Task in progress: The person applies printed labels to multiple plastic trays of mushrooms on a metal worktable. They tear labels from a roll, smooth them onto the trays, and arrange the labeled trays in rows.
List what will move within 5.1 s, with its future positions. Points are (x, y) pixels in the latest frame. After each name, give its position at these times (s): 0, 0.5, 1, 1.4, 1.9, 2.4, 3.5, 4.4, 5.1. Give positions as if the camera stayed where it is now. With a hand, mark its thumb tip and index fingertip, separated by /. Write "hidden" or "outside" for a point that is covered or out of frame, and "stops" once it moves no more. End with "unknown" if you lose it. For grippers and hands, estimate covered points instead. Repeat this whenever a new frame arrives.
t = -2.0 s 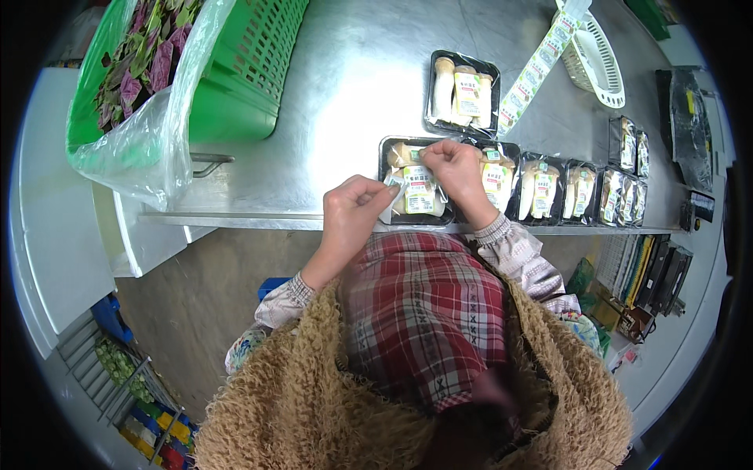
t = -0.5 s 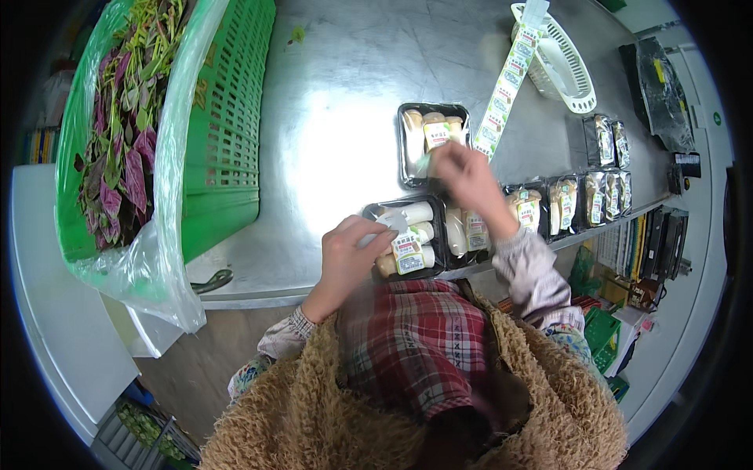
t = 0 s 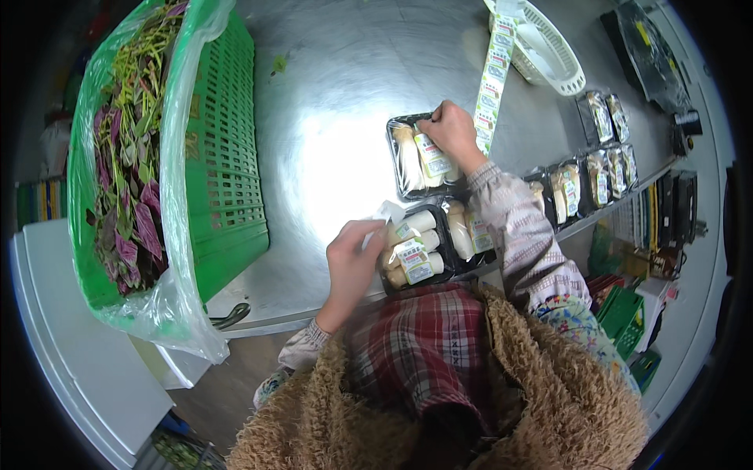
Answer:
long strip of printed labels: (494, 73) (494, 73) (494, 73) (494, 73) (494, 73) (494, 73) (494, 73) (513, 24) outside
short piece of white sticker backing: (391, 213) (406, 223) (483, 192) (540, 161) (540, 158) (543, 153) hidden (545, 153) (545, 153)
tiny paper scrap: hidden hidden hidden hidden hidden (549, 50) (455, 73) stops
left hand: (383, 233)/(381, 222) (402, 228)/(387, 200) (472, 194)/(468, 179) (531, 166)/(532, 152) (539, 164)/(534, 152) (542, 161)/(536, 146) (541, 166)/(535, 149) (513, 87)/(493, 50) (541, 22)/(527, 13)
right hand: (425, 122)/(437, 120) (409, 245)/(407, 254) (662, 299)/(657, 301) (599, 192)/(594, 193) (538, 61)/(534, 60) (553, 54)/(549, 54) (467, 93)/(465, 96) (584, 50)/(584, 53) (652, 51)/(651, 47)

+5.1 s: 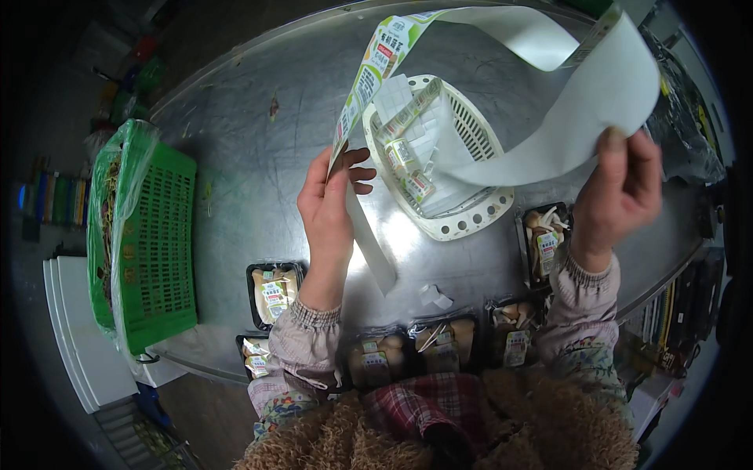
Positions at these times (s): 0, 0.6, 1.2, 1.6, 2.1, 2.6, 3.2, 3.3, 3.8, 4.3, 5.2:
long strip of printed labels: (406, 29) (189, 191) (162, 175) (319, 128) (375, 202) (382, 200) (386, 200) (384, 209) (379, 221) stops
narrow strip of small green stickers: (445, 131) (445, 131) (445, 131) (445, 131) (442, 148) (439, 162) (480, 232) (475, 243) (466, 305) (431, 399) (443, 407)
roll of printed labels: (401, 159) (401, 159) (407, 154) (421, 161) (412, 158) hidden hidden hidden hidden hidden hidden
left hand: (333, 165)/(344, 142) (229, 198)/(214, 168) (91, 219)/(66, 191) (314, 175)/(306, 149) (352, 195)/(346, 184) (382, 215)/(363, 204) (389, 234)/(362, 207) (397, 248)/(375, 216) (449, 313)/(441, 313) (447, 374)/(455, 371) (448, 388)/(455, 389)
right hand: (607, 135)/(613, 122) (458, 107)/(452, 94) (429, 174)/(436, 158) (439, 179)/(439, 164) (428, 149)/(419, 133) (455, 148)/(452, 146) (483, 230)/(477, 230) (481, 250)/(474, 246) (484, 297)/(470, 281) (477, 363)/(463, 356) (470, 389)/(469, 382)

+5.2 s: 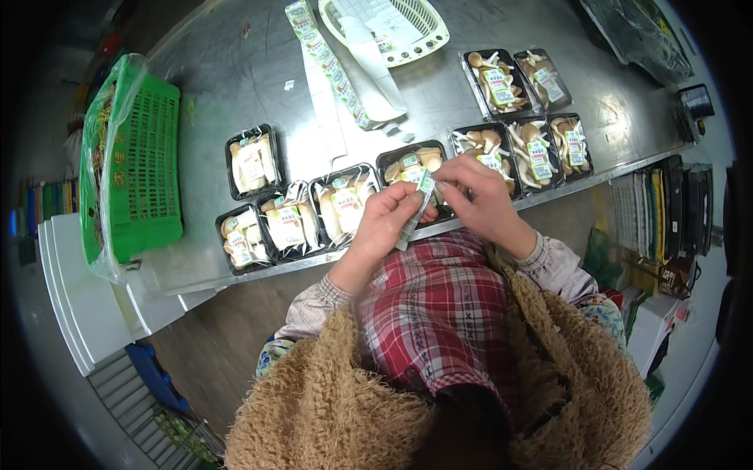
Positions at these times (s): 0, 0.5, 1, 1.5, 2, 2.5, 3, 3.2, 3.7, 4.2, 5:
narrow strip of small green stickers: (416, 209) (433, 215) (419, 220) (433, 195) (402, 212) (429, 212) (433, 217) (442, 216) (444, 223) (445, 212) (453, 198)
left hand: (420, 196)/(429, 200) (429, 217)/(436, 222) (415, 197)/(432, 205) (420, 202)/(426, 185) (422, 238)/(433, 220) (414, 213)/(422, 203) (433, 215)/(438, 206) (441, 211)/(447, 206) (450, 207)/(454, 218) (454, 191)/(460, 198) (456, 168)/(458, 167)
right hand: (442, 187)/(439, 179) (444, 209)/(441, 211) (439, 193)/(426, 191) (444, 177)/(435, 174) (436, 194)/(428, 197) (438, 214)/(445, 223) (451, 201)/(441, 185) (460, 201)/(449, 182) (468, 208)/(458, 200) (484, 140)/(483, 135) (470, 181)/(468, 171)

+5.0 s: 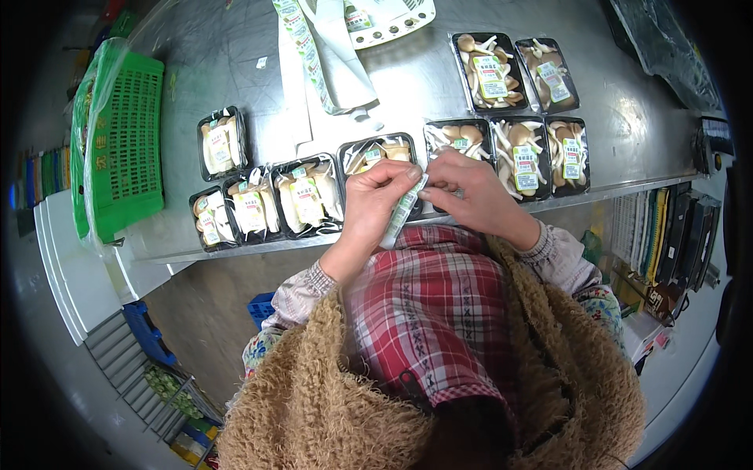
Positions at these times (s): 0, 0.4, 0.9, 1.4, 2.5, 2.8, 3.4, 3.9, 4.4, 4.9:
narrow strip of small green stickers: (404, 209) (428, 190) (467, 204) (488, 193) (511, 202) (514, 187) (543, 173) (512, 181) (517, 178) (513, 167)
left hand: (415, 173)/(419, 171) (426, 181)/(425, 184) (474, 180)/(476, 182) (491, 160)/(487, 163) (515, 193)/(511, 188) (521, 181)/(516, 175) (524, 191)/(518, 185) (507, 192)/(501, 188) (512, 192)/(504, 188) (510, 185)/(499, 181)
right hand: (430, 190)/(429, 178) (436, 189)/(438, 181) (511, 159)/(512, 158) (517, 146)/(519, 138) (555, 165)/(557, 167) (545, 161)/(542, 149) (551, 175)/(553, 174) (551, 165)/(551, 165) (557, 127)/(568, 130) (559, 90)/(561, 93)

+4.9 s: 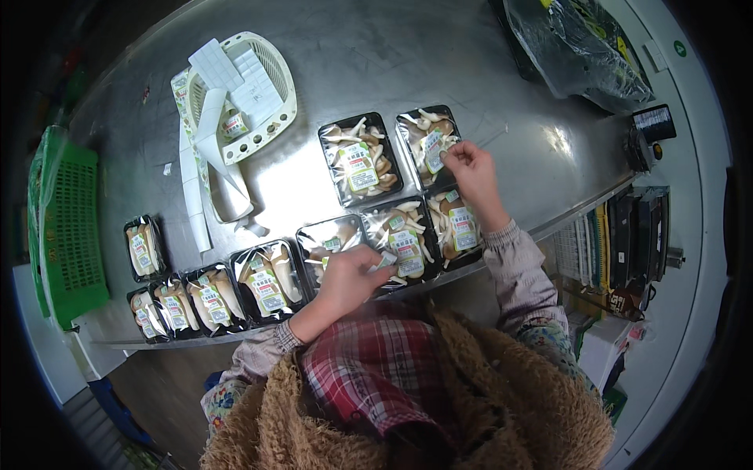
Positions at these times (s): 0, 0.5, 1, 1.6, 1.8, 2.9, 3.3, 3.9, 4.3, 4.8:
long strip of printed labels: (200, 162) (200, 162) (200, 162) (200, 162) (200, 162) (200, 162) (200, 162) (183, 149) (175, 159) (193, 165)
narrow strip of small green stickers: (385, 260) (376, 257) (375, 240) (366, 250) (362, 244) (350, 234) (252, 220) (146, 143) stops
roll of printed labels: hidden hidden hidden hidden hidden hidden hidden (207, 111) (207, 111) (234, 108)
left hand: (391, 273)/(380, 270) (384, 247)/(373, 253) (378, 249)/(369, 243) (380, 238)/(368, 249) (371, 231)/(361, 240) (342, 250)/(337, 253) (243, 241)/(237, 232) (201, 198)/(171, 175) (157, 198)/(157, 193) (202, 199)/(188, 191)
right hand: (443, 155)/(447, 157) (441, 164)/(453, 162) (383, 242)/(382, 235) (422, 119)/(430, 122) (414, 129)/(423, 126) (360, 135)/(365, 134) (266, 144)/(283, 131) (248, 118)/(263, 94) (228, 98)/(238, 73) (254, 99)/(258, 85)

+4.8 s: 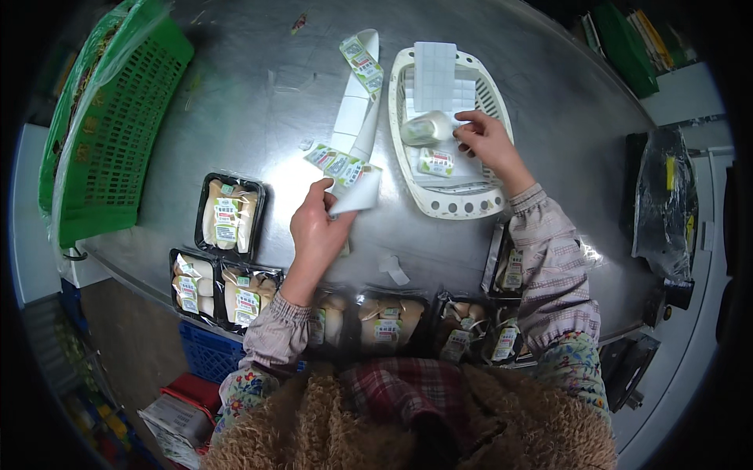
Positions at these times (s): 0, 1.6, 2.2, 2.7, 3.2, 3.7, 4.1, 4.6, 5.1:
long strip of printed labels: (349, 159) (362, 134) (356, 162) (341, 191) (339, 198) (338, 192) (366, 185) (359, 170) (357, 164)
roll of printed labels: (426, 129) (412, 102) stops
roll of printed labels: (435, 162) (435, 162) (435, 162) (435, 162) (435, 162) (435, 162) (435, 162) (422, 142) (430, 159)
white gridded sticker sheet: (434, 76) (453, 79) (447, 76) stops
left hand: (352, 211)/(331, 186) (428, 226)/(425, 193) (384, 244)/(379, 216) (352, 240)/(354, 218) (347, 234)/(356, 221) (351, 235)/(356, 218) (382, 252)/(389, 231) (375, 238)/(372, 220) (378, 235)/(374, 218)
right hand: (454, 137)/(455, 119) (448, 129)/(465, 114) (423, 207)/(423, 184) (405, 252)/(428, 243) (411, 253)/(429, 238) (411, 251)/(427, 236) (413, 250)/(426, 238) (429, 157)/(430, 128) (421, 119)/(422, 99)

